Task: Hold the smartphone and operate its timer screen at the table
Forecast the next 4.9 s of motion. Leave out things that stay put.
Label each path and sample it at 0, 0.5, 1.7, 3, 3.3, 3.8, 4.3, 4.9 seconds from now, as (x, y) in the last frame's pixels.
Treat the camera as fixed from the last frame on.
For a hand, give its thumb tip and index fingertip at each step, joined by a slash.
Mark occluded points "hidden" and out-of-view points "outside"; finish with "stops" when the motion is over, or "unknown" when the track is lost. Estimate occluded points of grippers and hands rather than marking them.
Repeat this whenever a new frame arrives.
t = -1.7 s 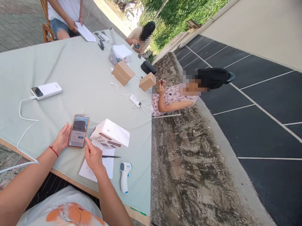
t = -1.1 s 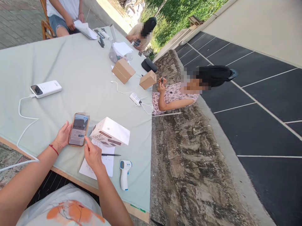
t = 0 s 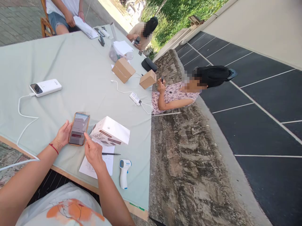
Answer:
right hand: (88, 143)/(84, 134) (88, 139)/(84, 130) (88, 138)/(85, 128) (86, 146)/(84, 136) (86, 145)/(84, 134) (86, 144)/(83, 133) (85, 151)/(82, 141) (83, 155)/(78, 145)

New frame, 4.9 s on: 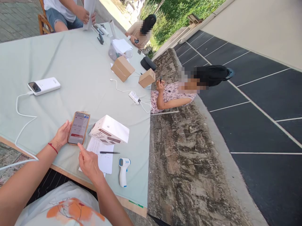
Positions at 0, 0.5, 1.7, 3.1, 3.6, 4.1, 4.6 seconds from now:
right hand: (82, 154)/(78, 144) (82, 154)/(77, 145) (83, 145)/(82, 140) (82, 142)/(77, 139) stops

